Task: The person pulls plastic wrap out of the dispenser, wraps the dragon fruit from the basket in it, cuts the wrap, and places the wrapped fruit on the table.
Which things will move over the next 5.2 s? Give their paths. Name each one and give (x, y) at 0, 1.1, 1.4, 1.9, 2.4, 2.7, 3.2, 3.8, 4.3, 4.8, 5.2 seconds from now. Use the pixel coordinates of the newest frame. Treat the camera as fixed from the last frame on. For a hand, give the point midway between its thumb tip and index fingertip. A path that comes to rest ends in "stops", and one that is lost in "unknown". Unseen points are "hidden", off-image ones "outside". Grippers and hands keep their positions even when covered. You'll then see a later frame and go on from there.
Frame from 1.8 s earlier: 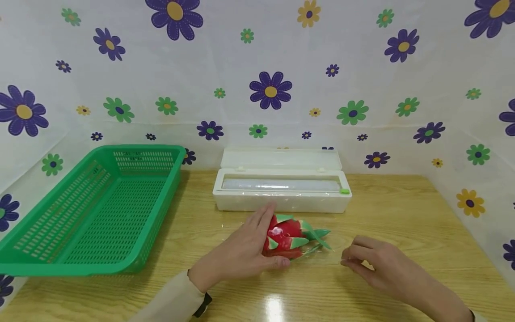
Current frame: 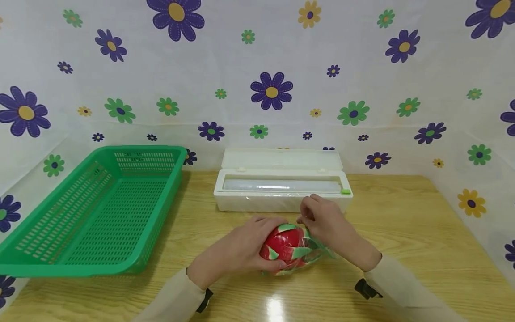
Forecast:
left hand: (278, 238) (277, 231) (275, 227) (274, 223) (262, 213) (258, 214) (235, 201) (242, 185) (286, 185) (323, 190) (328, 194)
right hand: (290, 216) (298, 213) (305, 222) (299, 226) (316, 216) (316, 231) (325, 217) (323, 191) stops

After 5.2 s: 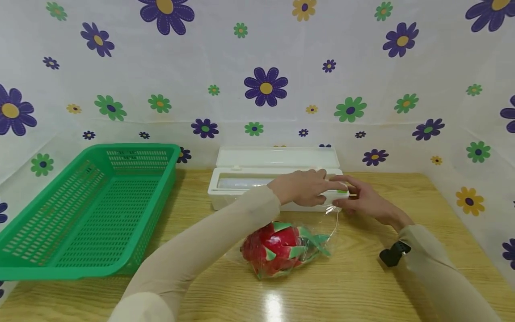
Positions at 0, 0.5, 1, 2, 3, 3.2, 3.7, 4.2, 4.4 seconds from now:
green sliding cutter tab: (343, 190) (343, 191) (341, 190) (338, 191) (330, 191) (325, 190) (319, 190) (315, 191) (310, 191)
left hand: (324, 192) (331, 189) (328, 189) (327, 190) (318, 189) (313, 189) (308, 190) (303, 191) (298, 191)

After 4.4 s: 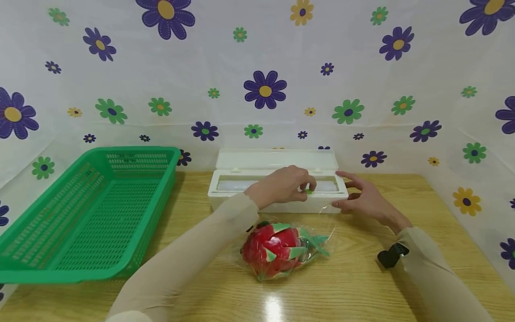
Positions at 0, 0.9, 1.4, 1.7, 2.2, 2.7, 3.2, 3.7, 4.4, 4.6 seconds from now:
green sliding cutter tab: (309, 192) (291, 192) (287, 192) (287, 192) (286, 192) (287, 192) (285, 191) (281, 191) stops
left hand: (298, 192) (280, 192) (277, 192) (277, 193) (277, 192) (277, 192) (277, 193) (273, 193) stops
right hand: (323, 185) (323, 185) (325, 186) (333, 185) (311, 196) stops

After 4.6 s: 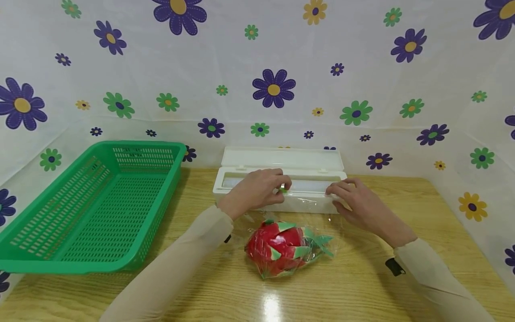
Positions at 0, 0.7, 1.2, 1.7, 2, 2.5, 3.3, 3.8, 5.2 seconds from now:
green sliding cutter tab: (282, 191) (281, 190) (277, 190) (273, 191) (272, 191) (268, 190) (266, 190) (265, 190) (259, 191)
left hand: (275, 191) (274, 191) (271, 191) (266, 191) (266, 192) (262, 191) (259, 190) (258, 191) (253, 190)

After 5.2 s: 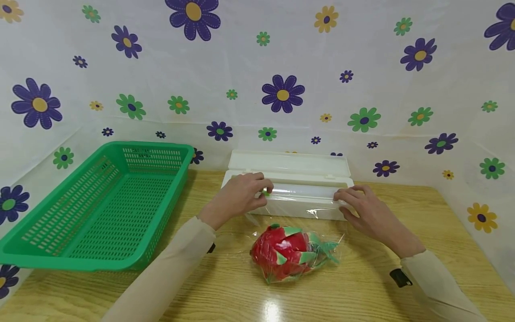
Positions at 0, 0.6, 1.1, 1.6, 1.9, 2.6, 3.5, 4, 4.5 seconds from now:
green sliding cutter tab: (266, 194) (264, 192) (263, 192) (263, 192) (263, 193) (259, 192) stops

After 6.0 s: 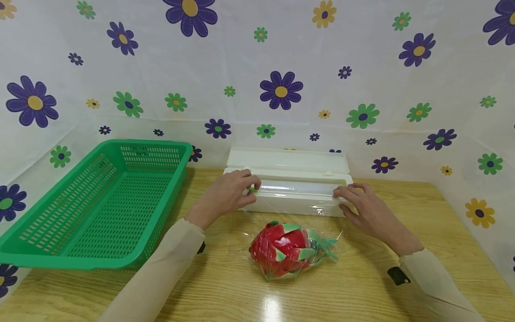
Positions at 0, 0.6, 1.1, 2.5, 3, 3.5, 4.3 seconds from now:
green sliding cutter tab: (253, 190) (250, 190) (248, 189) (239, 189) stops
left hand: (248, 191) (245, 191) (244, 190) (235, 190) stops

